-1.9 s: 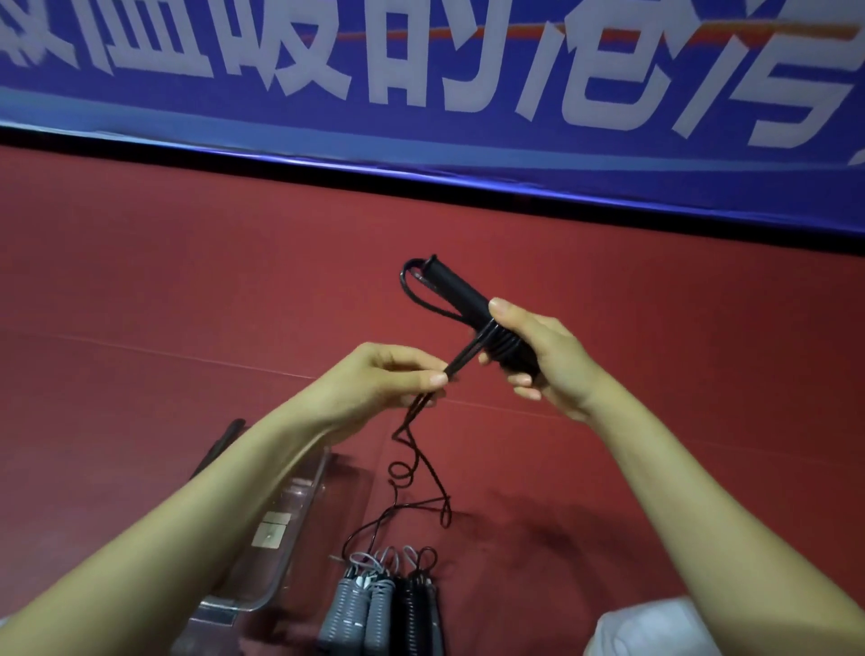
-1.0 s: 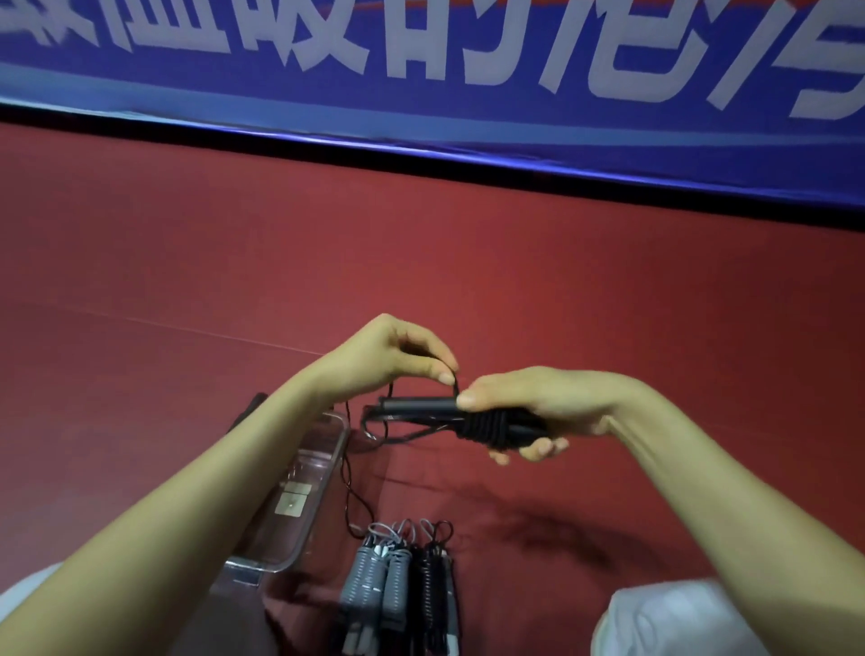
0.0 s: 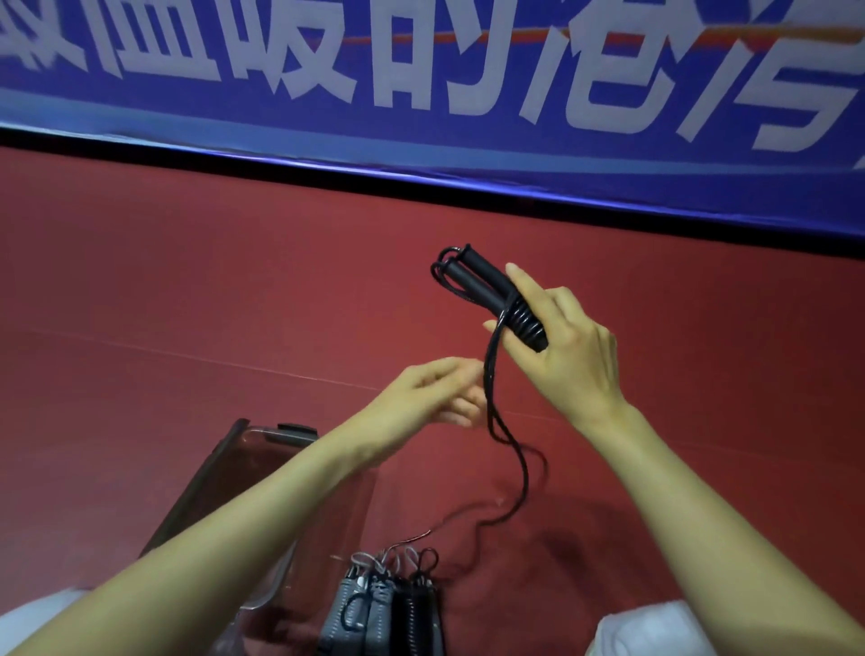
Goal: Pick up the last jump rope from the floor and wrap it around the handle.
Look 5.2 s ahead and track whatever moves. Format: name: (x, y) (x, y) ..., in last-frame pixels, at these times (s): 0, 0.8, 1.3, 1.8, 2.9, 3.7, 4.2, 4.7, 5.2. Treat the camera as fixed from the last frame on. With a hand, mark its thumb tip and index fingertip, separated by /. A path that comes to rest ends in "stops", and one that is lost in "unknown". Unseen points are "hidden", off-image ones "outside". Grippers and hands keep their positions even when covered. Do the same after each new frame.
black jump rope: (510, 306) (484, 328) (470, 353) (500, 331) (484, 362) (487, 344) (489, 337) (479, 348) (469, 369)
left hand: (493, 376)/(498, 386) (461, 354)/(465, 340) (457, 368)/(466, 356) (434, 350)/(444, 371) (443, 352)/(454, 351) (456, 357)/(468, 350) (446, 342)/(463, 390) (449, 381)/(456, 369) (455, 387)/(441, 393)
right hand: (493, 320)/(511, 265) (470, 344)/(478, 284) (466, 322)/(453, 339) (507, 295)/(486, 325) (467, 370)/(474, 298) (467, 353)/(477, 309) (464, 357)/(471, 313) (450, 374)/(453, 334) (448, 338)/(461, 374)

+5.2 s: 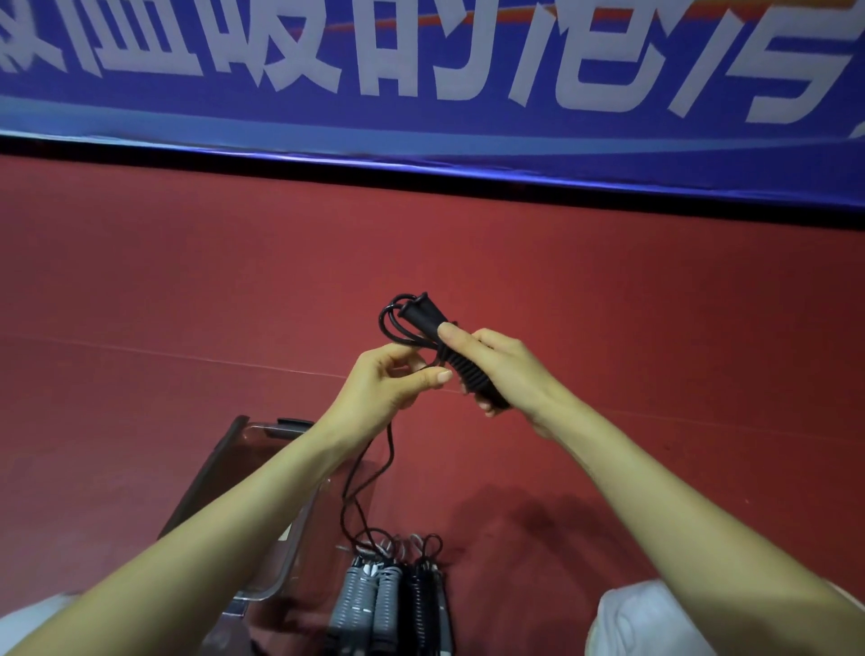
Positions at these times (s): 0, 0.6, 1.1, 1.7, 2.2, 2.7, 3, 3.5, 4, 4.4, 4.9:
black jump rope: (461, 356) (480, 348) (461, 388) (472, 365) (478, 348) (470, 339) (463, 365) (472, 363) (466, 420) (466, 373) (471, 359)
left hand: (448, 374)/(434, 380) (423, 359)/(436, 359) (427, 370)/(438, 365) (424, 344)/(427, 340) (449, 371)/(432, 375) (434, 356)/(436, 354) (431, 353)/(442, 349) (438, 360)/(451, 366) (414, 391)/(426, 387) (438, 346)/(445, 362) (428, 342)/(419, 358)
right hand: (438, 324)/(454, 361) (472, 312)/(454, 362) (436, 397)/(434, 344) (453, 370)/(454, 316) (451, 357)/(458, 314) (442, 346)/(446, 310) (448, 342)/(462, 358) (457, 322)/(448, 325) (427, 391)/(445, 414) (441, 388)/(450, 323) (448, 371)/(461, 309)

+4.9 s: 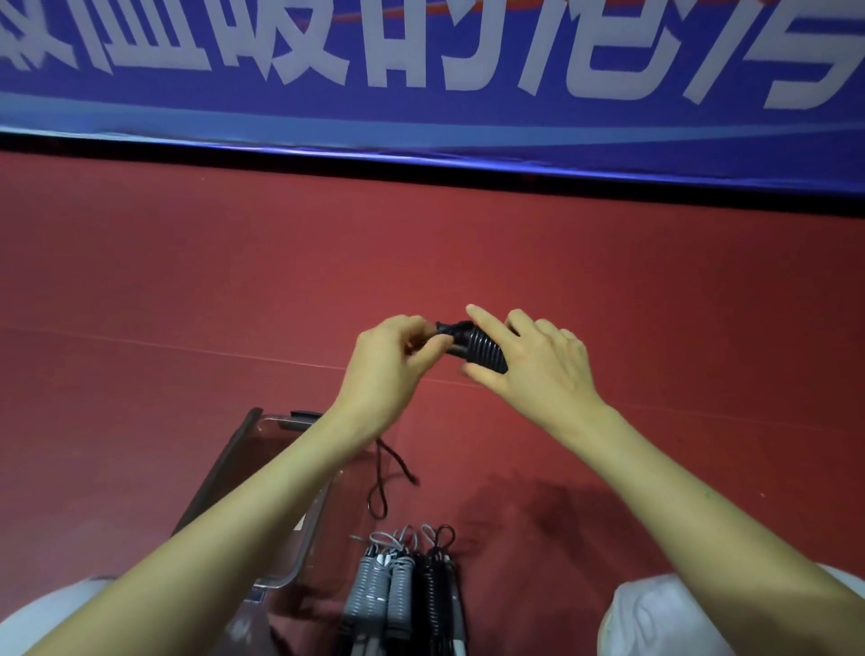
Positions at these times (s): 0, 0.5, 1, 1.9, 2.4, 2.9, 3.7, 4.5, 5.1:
black jump rope: (485, 350) (483, 338) (480, 344) (476, 425) (485, 372) (486, 356) (487, 360) (513, 322) (481, 435)
left hand: (442, 333)/(433, 350) (448, 351)/(445, 348) (450, 347)/(467, 339) (434, 399)/(439, 392) (444, 342)/(453, 343) (453, 345)/(450, 330) (455, 347)/(463, 331) (447, 343)/(458, 365) (436, 421)/(445, 427)
right hand: (462, 363)/(474, 300) (454, 345)/(486, 281) (447, 353)/(452, 302) (451, 441)/(448, 415) (456, 386)/(465, 346) (465, 365)/(475, 282) (463, 366)/(466, 298) (484, 329)/(489, 290) (461, 464)/(443, 424)

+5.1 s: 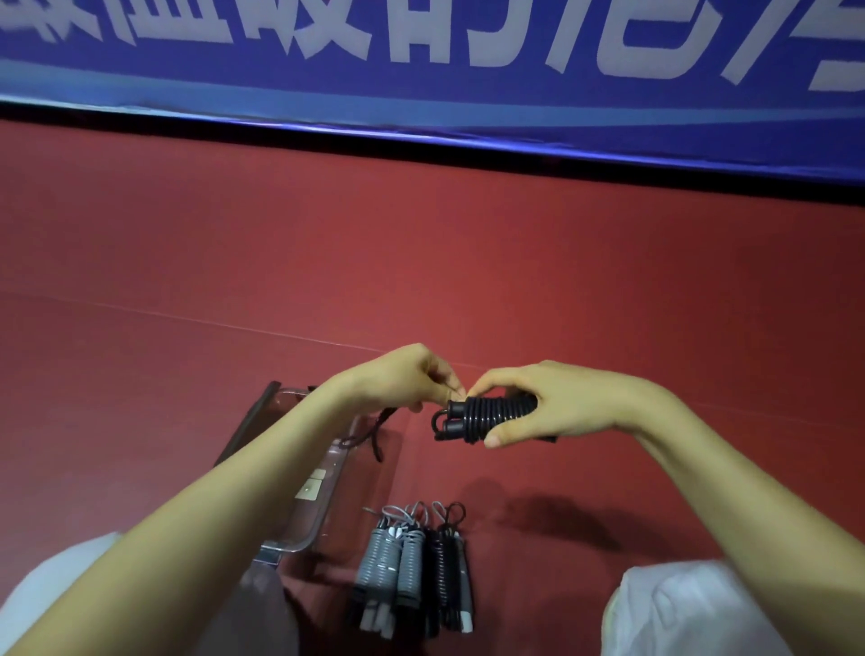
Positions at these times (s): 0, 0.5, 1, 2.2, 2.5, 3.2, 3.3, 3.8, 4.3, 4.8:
black jump rope: (500, 413) (510, 351) (533, 309) (485, 394) (492, 370) (504, 367) (505, 363) (492, 353) (472, 372) (462, 367)
left hand: (455, 398)/(464, 404) (467, 340)/(477, 332) (479, 321)/(481, 336) (452, 364)/(464, 360) (460, 344)/(473, 335) (481, 343)/(478, 330) (490, 333)/(486, 317) (464, 325)/(459, 302) (476, 330)/(477, 318) (470, 334)/(479, 327)
right hand: (480, 439)/(463, 400) (487, 362)/(495, 300) (503, 321)/(511, 258) (481, 398)/(480, 345) (487, 374)/(472, 307) (465, 374)/(464, 318) (464, 367)/(469, 311) (456, 345)/(472, 282) (489, 312)/(488, 319) (492, 306)/(484, 312)

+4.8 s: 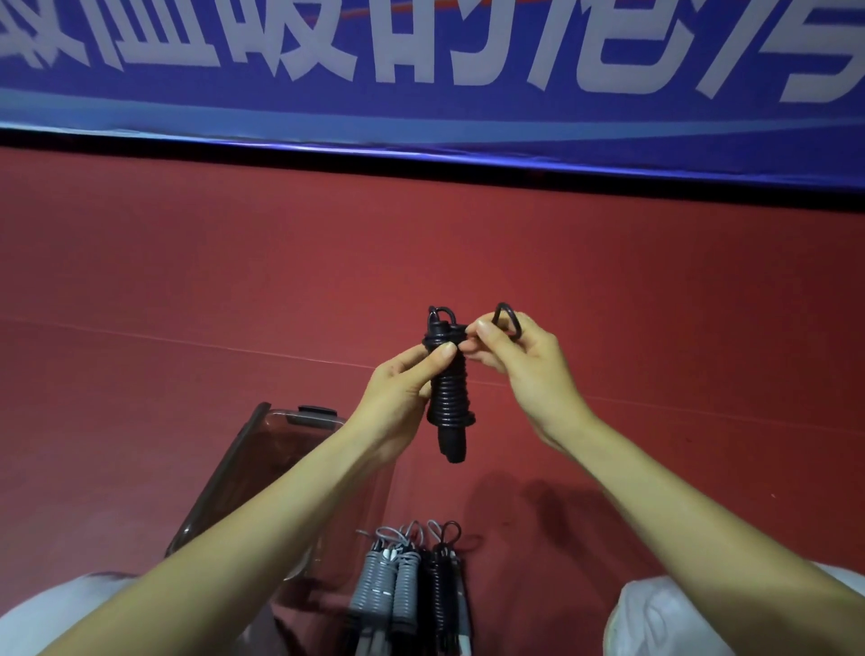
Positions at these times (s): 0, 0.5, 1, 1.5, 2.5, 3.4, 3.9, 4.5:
black jump rope: (449, 387) (441, 376) (446, 393) (436, 388) (431, 403) (433, 391) (436, 404) (470, 429)
left hand: (456, 353)/(465, 345) (454, 330)/(448, 311) (456, 348)/(453, 341) (458, 351)/(461, 335) (460, 377)/(470, 354) (455, 359)/(463, 339) (471, 375)/(469, 354) (495, 396)/(506, 391)
right hand: (477, 325)/(469, 331) (498, 322)/(485, 335) (461, 366)/(472, 345) (491, 330)/(486, 299) (483, 358)/(465, 315) (474, 356)/(482, 342) (466, 331)/(479, 354) (518, 314)/(516, 317)

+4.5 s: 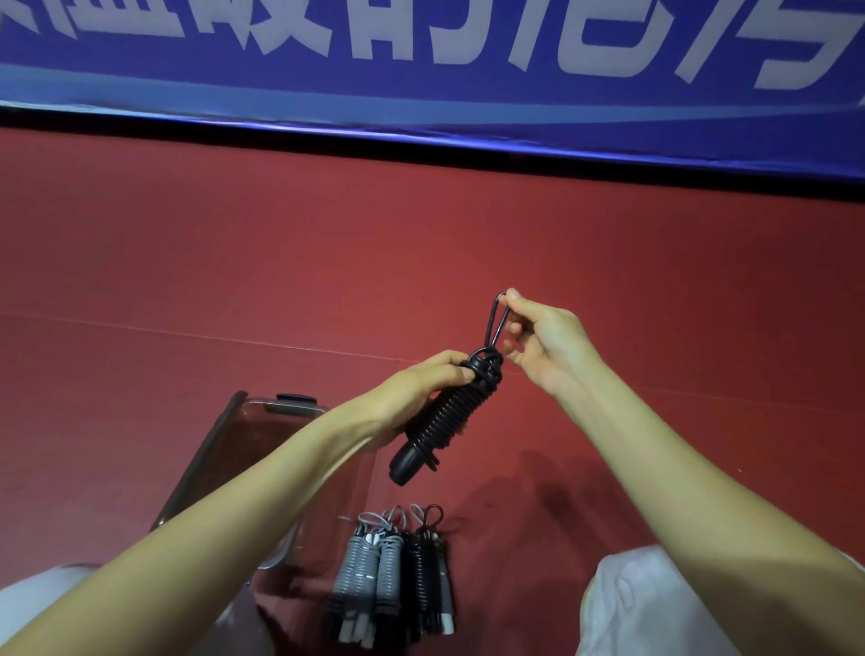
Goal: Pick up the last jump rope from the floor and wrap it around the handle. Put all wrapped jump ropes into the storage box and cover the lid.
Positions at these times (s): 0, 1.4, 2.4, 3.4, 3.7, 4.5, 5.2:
black jump rope: (450, 413) (434, 487) (418, 564) (395, 560) (402, 529) (278, 453) (271, 449)
gray wrapped jump rope: (358, 571) (358, 571) (358, 564) (335, 576) (344, 535) (252, 476) (252, 476)
left hand: (475, 379)/(486, 374) (416, 498)/(428, 485) (374, 594)/(355, 591) (348, 588)/(342, 593) (358, 551)/(346, 540) (261, 494)/(242, 498) (268, 466)/(259, 461)
right hand: (498, 297)/(496, 300) (419, 510)/(423, 452) (401, 595)/(424, 541) (388, 601)/(403, 554) (381, 556)/(406, 515) (264, 460)/(274, 437) (276, 442)/(269, 436)

